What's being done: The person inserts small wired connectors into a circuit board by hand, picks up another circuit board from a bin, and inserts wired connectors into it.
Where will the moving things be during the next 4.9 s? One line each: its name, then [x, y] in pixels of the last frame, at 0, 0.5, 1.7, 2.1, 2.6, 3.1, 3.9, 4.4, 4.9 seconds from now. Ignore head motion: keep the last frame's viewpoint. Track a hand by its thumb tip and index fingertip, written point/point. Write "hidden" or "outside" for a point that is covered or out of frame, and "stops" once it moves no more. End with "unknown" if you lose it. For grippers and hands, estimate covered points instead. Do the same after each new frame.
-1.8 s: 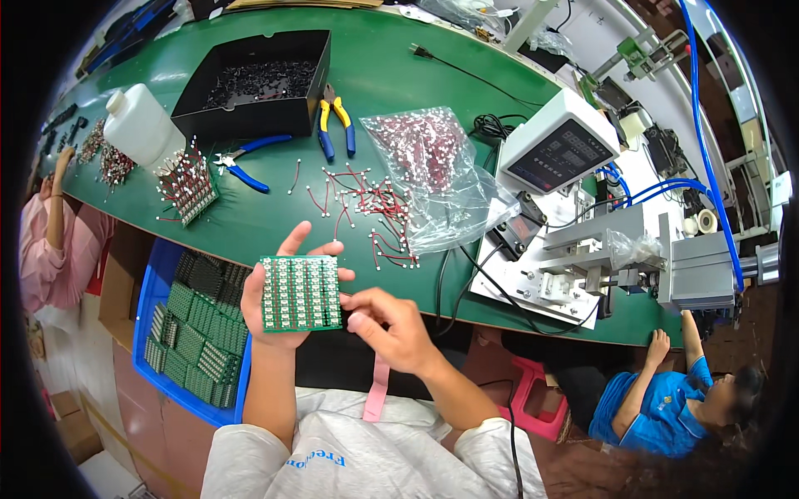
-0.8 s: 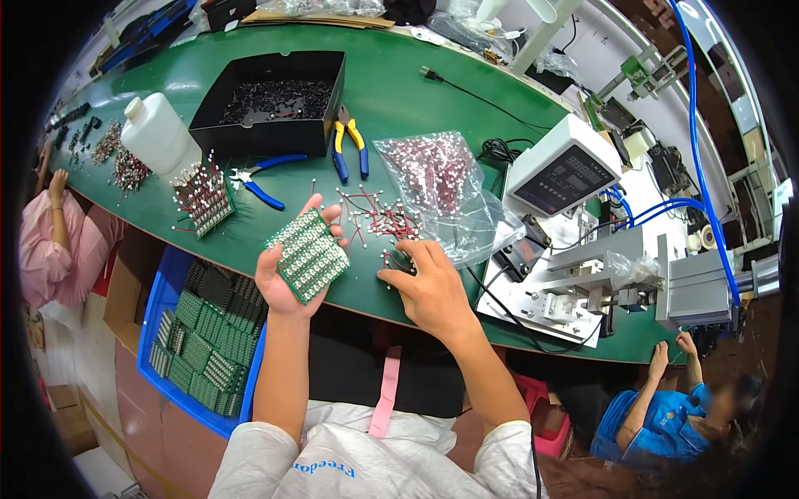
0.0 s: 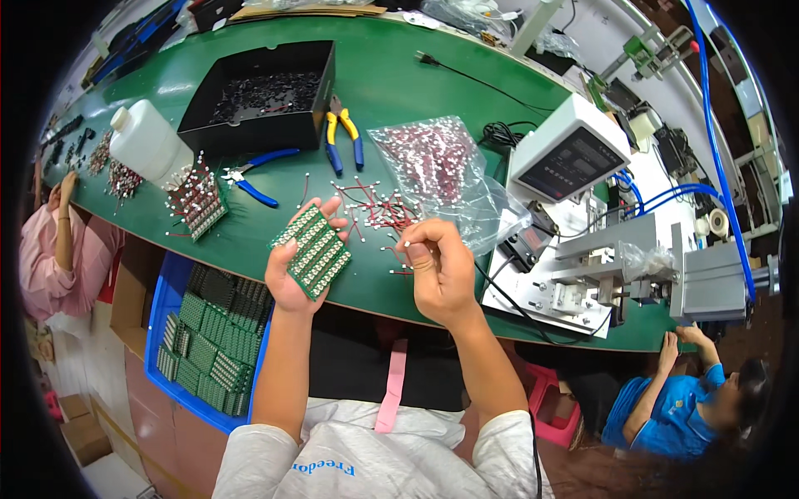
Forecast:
green circuit board with white sockets: [312, 252] [316, 254] hidden [321, 256] [321, 253] [322, 252] [323, 255] [326, 257] [329, 259]
red wire with white connectors: [408, 246] [361, 347] hidden hidden hidden hidden [413, 267] [393, 256] [374, 242]
right hand: [404, 249]/[404, 244] [373, 341]/[365, 347] [346, 250]/[343, 245] [350, 256]/[347, 251] [359, 270]/[354, 264] [392, 324]/[389, 317] [420, 275]/[408, 268] [392, 261]/[389, 254] [375, 248]/[372, 243]

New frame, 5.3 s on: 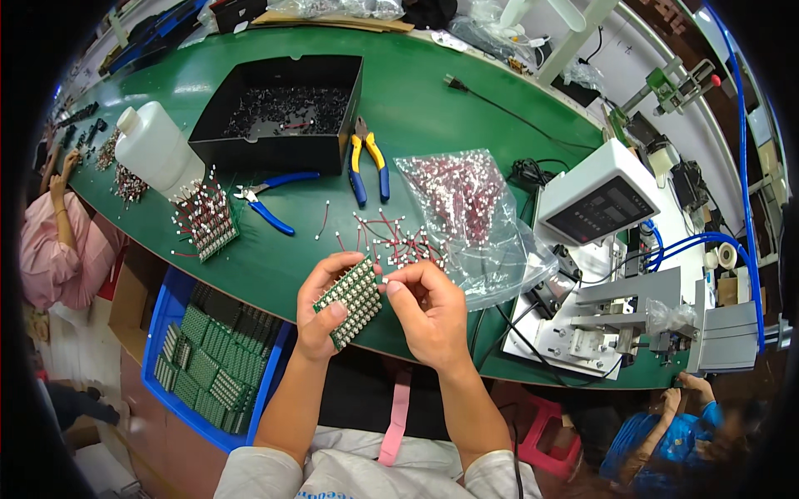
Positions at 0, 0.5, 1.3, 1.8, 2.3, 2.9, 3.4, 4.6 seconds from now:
green circuit board with white sockets: [350, 302] [354, 305] [362, 309] [366, 315] [341, 276] [321, 278] [325, 282] [327, 282]
red wire with white connectors: [388, 282] [384, 280] [386, 282] [392, 284] [362, 233] [352, 235] [344, 237] [353, 240]
left hand: [343, 308]/[359, 253] [346, 319]/[361, 260] [370, 341]/[372, 275] [370, 342]/[372, 278] [304, 264]/[324, 227] [285, 268]/[304, 229] [285, 271]/[307, 232] [303, 271]/[322, 233]
right hand: [392, 288]/[389, 283] [391, 288]/[392, 285] [397, 290]/[396, 288] [405, 294]/[405, 289] [441, 325]/[433, 305] [417, 264]/[416, 237] [418, 308]/[422, 277] [419, 265]/[421, 261]

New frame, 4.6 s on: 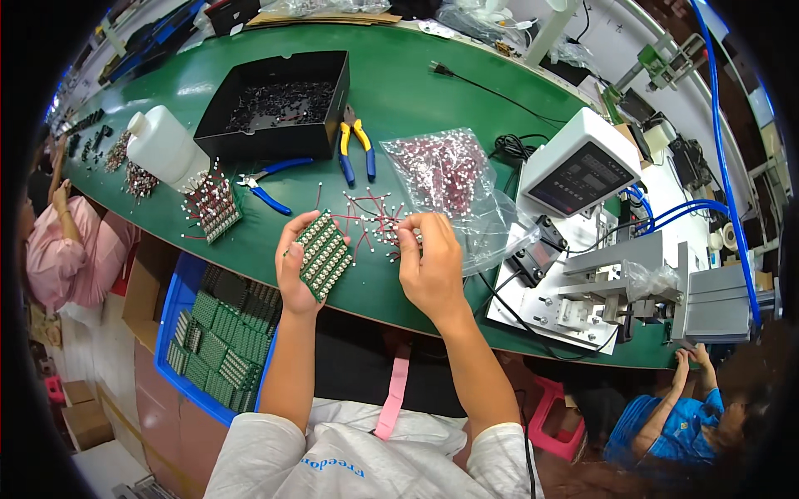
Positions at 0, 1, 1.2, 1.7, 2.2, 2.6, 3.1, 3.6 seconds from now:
green circuit board with white sockets: [320, 256] [325, 263] [327, 263] [330, 264] [335, 266] [339, 268] [338, 267] [321, 262]
red wire with white connectors: [342, 217] [351, 228] [354, 228] [348, 214] [348, 216] [349, 217] [350, 217] [340, 219]
red wire with white connectors: [399, 227] [346, 248] [348, 247] [352, 239] [353, 239] [358, 242] [356, 242] [346, 228]
left hand: [297, 245]/[315, 212] [306, 287]/[328, 224] [312, 291]/[333, 226] [321, 296]/[338, 230] [341, 311]/[341, 234] [355, 320]/[345, 237] [351, 316]/[343, 236] [299, 282]/[317, 220]
right hand: [403, 237]/[404, 233] [349, 258]/[347, 255] [352, 252]/[351, 248] [356, 244]/[355, 237] [364, 249]/[364, 243] [365, 250]/[365, 245] [364, 249]/[363, 243] [416, 248]/[419, 242]

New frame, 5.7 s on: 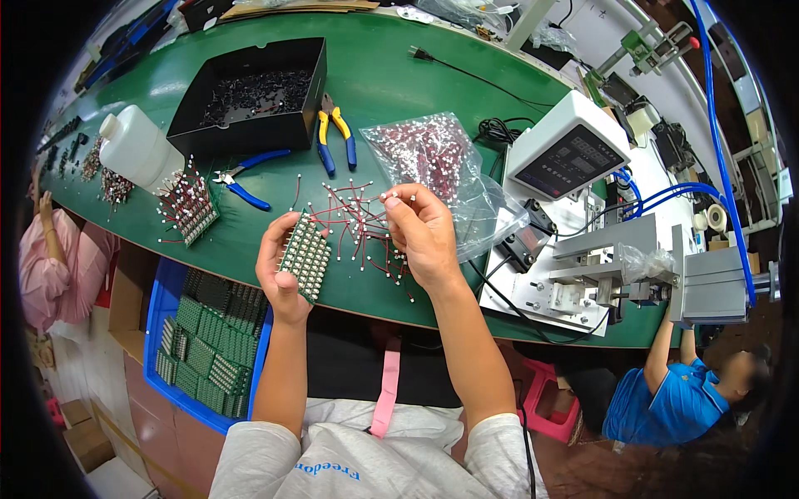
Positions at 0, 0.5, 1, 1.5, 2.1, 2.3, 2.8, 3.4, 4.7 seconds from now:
small bunch of red connector wires: [396, 203] [395, 214] [387, 209] [384, 211] [383, 218] [374, 226] [335, 240] [336, 241] [347, 232]
right hand: [389, 202]/[386, 197] [387, 214]/[381, 211] [380, 216]/[374, 210] [376, 217]/[375, 205] [374, 223]/[373, 219] [366, 232]/[368, 230] [331, 247]/[330, 243] [337, 245]/[334, 241] [347, 240]/[344, 232]

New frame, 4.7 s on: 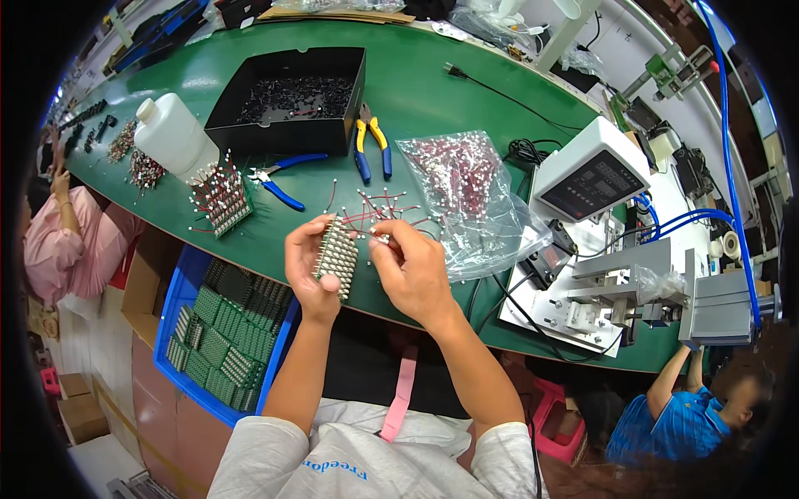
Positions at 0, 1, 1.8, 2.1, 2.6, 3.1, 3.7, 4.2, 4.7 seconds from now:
small bunch of red connector wires: [378, 237] [356, 244] [354, 247] [354, 247] [355, 242] [358, 240] stops
left hand: [345, 292]/[327, 222] [341, 298]/[321, 232] [345, 301]/[323, 232] [346, 303]/[325, 233] [354, 307]/[328, 237] [364, 313]/[333, 241] [370, 315]/[336, 243] [372, 313]/[338, 244] [346, 295]/[319, 234]
right hand: [378, 245]/[375, 237] [359, 252]/[356, 243] [355, 252]/[354, 243] [355, 252]/[352, 244] [358, 250]/[355, 241] [364, 250]/[359, 244] [362, 252]/[361, 249] [361, 252]/[360, 248] [365, 251]/[365, 242]

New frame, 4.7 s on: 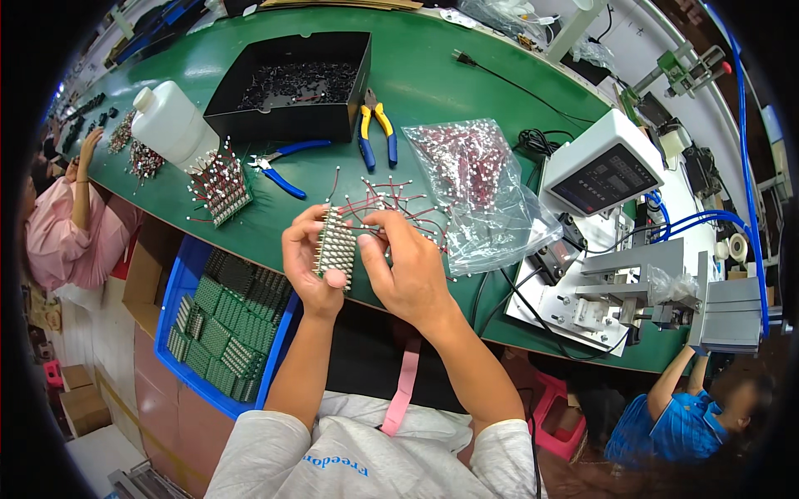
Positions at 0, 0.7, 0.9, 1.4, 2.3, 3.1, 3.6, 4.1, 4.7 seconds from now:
bunch of red connector wires: [423, 225] [423, 225] [423, 225] [423, 225] [423, 225] [423, 225] [400, 221] [426, 201] [436, 193]
left hand: [349, 288]/[322, 223] [354, 301]/[327, 228] [360, 308]/[333, 233] [361, 309]/[335, 236] [342, 286]/[320, 225] [324, 281]/[315, 219] unknown
right hand: [370, 242]/[370, 232] [364, 253]/[363, 248] [363, 252]/[359, 246] [363, 251]/[361, 243] [399, 234]/[399, 221] [405, 237]/[422, 217] [408, 225]/[416, 224] [424, 192]/[418, 190] [422, 193]/[415, 183]

